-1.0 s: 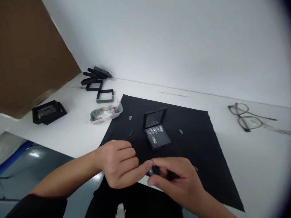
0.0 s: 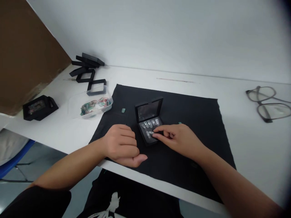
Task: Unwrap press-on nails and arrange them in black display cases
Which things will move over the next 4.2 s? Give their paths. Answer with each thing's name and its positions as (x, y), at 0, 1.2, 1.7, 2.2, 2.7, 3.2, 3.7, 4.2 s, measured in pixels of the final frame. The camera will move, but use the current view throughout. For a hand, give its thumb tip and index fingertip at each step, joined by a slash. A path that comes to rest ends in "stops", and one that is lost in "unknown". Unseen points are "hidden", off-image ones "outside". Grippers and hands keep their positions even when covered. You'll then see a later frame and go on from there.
clear plastic tub of nails: (96, 106) (96, 106) (96, 106) (96, 106) (96, 106) (106, 109) (107, 108) (103, 107)
left hand: (146, 155)/(134, 154) (91, 85)/(91, 94) (93, 110)/(99, 104) (95, 109)/(101, 100) (94, 99)/(98, 89) (107, 111)/(115, 95) (105, 109)/(114, 101) (100, 107)/(108, 102)
right hand: (154, 135)/(154, 134) (155, 132)/(162, 136) unknown

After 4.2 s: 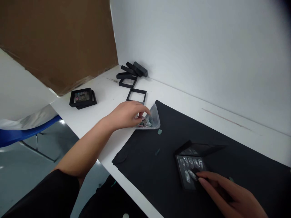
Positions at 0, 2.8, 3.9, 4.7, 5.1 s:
teal-accented press-on nail: hidden (162, 117) outside (230, 204) (212, 183)
silver glitter press-on nail: hidden (164, 112) (234, 212) (212, 193) (212, 170)
left hand: (140, 118)/(149, 116) (160, 122)/(161, 122) outside (228, 209)/(212, 199) (228, 180)/(206, 181)
right hand: (200, 183)/(197, 175) (200, 182)/(196, 174) (241, 215)/(235, 216) (238, 207)/(238, 216) (213, 183)/(216, 194)

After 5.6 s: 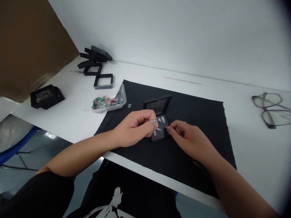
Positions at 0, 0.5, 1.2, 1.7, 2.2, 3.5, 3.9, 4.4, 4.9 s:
teal-accented press-on nail: (167, 128) (168, 127) (166, 130) (164, 127) hidden hidden hidden (160, 130) (160, 130)
silver glitter press-on nail: (154, 122) (154, 123) (159, 126) (159, 127) (163, 134) (169, 139) (173, 135) (192, 130) (198, 141)
left hand: (159, 123)/(148, 130) (158, 118)/(150, 127) (162, 123)/(153, 131) (163, 124)/(154, 132) (170, 131)/(160, 140) (178, 138)/(165, 145) (166, 116)/(172, 141) (160, 108)/(171, 134) (166, 128)/(175, 142)
right hand: (166, 127)/(172, 135) (168, 127)/(172, 132) (165, 134)/(168, 132) (165, 128)/(165, 128) (165, 128)/(163, 133) (167, 142)/(163, 131) (170, 138)/(168, 127) (193, 134)/(180, 124) (204, 148)/(190, 133)

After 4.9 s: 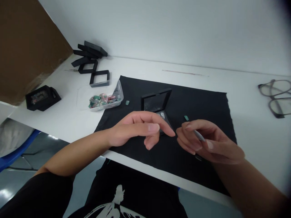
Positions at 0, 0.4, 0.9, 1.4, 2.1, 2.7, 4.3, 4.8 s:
silver glitter press-on nail: (199, 136) (201, 118) (170, 122) (165, 125) (163, 123) (160, 123) stops
left hand: (163, 123)/(174, 138) (140, 116)/(158, 141) (136, 125)/(141, 128) (137, 137)/(150, 138) (99, 77)/(109, 88) (108, 96)/(102, 95) (101, 83)/(104, 79) (94, 87)/(108, 85)
right hand: (206, 143)/(191, 128) (198, 125)/(197, 111) (172, 127)/(165, 117) (166, 130)/(162, 122) (167, 127)/(164, 122) (167, 131)/(164, 123) unknown

